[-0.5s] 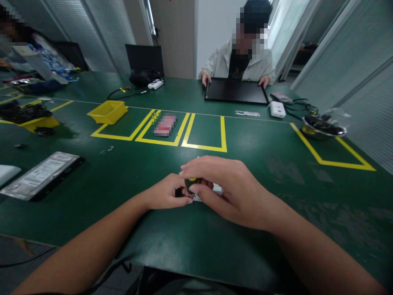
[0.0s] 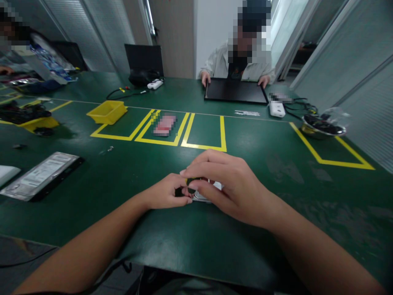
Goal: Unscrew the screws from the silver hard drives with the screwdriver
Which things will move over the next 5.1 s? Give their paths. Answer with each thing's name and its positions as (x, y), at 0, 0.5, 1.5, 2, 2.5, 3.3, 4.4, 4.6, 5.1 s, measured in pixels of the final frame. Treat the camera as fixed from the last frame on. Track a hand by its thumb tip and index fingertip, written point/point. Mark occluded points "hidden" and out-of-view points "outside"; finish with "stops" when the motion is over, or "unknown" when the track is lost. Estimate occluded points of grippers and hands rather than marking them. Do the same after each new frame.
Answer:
black and yellow screwdriver: (191, 184) (188, 185) (190, 183) (190, 184) (190, 183) (190, 185) (196, 178) (195, 178) (191, 185)
right hand: (198, 183)/(183, 178) (192, 185)/(186, 185) (201, 179)/(185, 177) (197, 183)/(186, 181) (197, 183)/(185, 183) (199, 182)/(186, 183) (191, 185)/(195, 180) (195, 182)/(190, 180) (209, 184)/(183, 181)

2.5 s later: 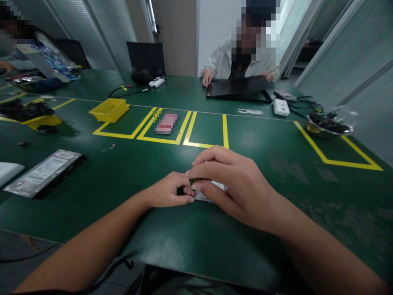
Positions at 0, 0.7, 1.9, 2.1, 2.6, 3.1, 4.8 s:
black and yellow screwdriver: (193, 183) (194, 185) (200, 177) (199, 177) (195, 184) (198, 181) (198, 175)
right hand: (201, 183)/(189, 183) (203, 181)/(189, 182) (195, 185)/(198, 179) (199, 182)/(194, 180) (214, 184)/(187, 180) (206, 182)/(192, 176) (186, 179)/(200, 178)

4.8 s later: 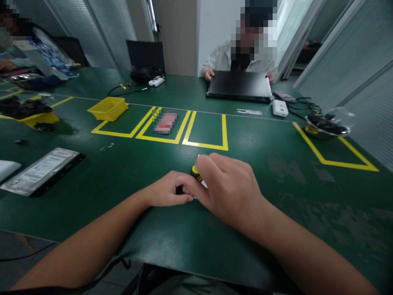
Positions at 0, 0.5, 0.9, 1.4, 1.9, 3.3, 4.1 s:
black and yellow screwdriver: (196, 174) (194, 177) (206, 175) (273, 153) (248, 175) (242, 162) (242, 159)
right hand: (184, 177)/(198, 176) (181, 181)/(200, 180) (191, 178)/(209, 175) (259, 159)/(285, 158) (245, 177)/(255, 182) (245, 173)/(241, 162) (239, 179)/(237, 167)

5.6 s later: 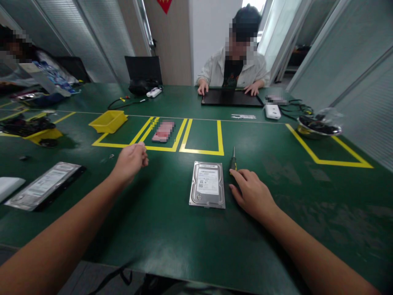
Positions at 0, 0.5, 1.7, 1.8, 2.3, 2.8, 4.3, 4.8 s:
left hand: (144, 145)/(143, 155) (202, 162)/(204, 168) (201, 175)/(201, 173) (201, 175)/(201, 172) (200, 176)/(202, 173) (202, 181)/(202, 181) (213, 194)/(216, 196) (220, 205)/(220, 204)
right hand: (233, 184)/(231, 170) (234, 185)/(231, 171) (230, 197)/(226, 188) (230, 198)/(225, 189) (229, 202)/(224, 193) (226, 211)/(218, 194) (222, 208)/(215, 190) (222, 208)/(216, 190)

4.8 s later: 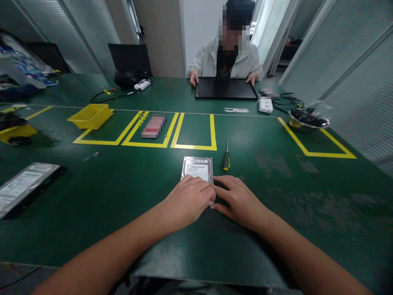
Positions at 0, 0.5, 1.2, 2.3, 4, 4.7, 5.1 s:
black and yellow screwdriver: (227, 160) (227, 160) (227, 160) (227, 160) (268, 171) (248, 186) (245, 188)
right hand: (214, 204)/(207, 187) (217, 202)/(210, 185) (216, 204)/(210, 185) (229, 190)/(218, 178) (286, 164)/(269, 159) (255, 186)/(250, 176) (251, 188)/(248, 176)

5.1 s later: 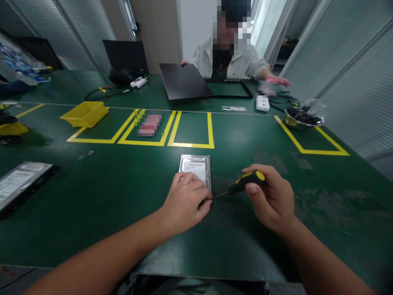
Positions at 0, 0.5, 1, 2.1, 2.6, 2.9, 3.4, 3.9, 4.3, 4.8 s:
black and yellow screwdriver: (241, 184) (237, 189) (235, 185) (221, 181) (220, 183) (221, 184) stops
right hand: (247, 184)/(244, 172) (243, 194)/(235, 180) (237, 191)/(231, 178) (219, 184)/(210, 182) (228, 188)/(222, 183) (226, 186)/(223, 187) (230, 190)/(220, 189) (231, 191)/(221, 191) (231, 190)/(222, 190) (230, 189)/(222, 185)

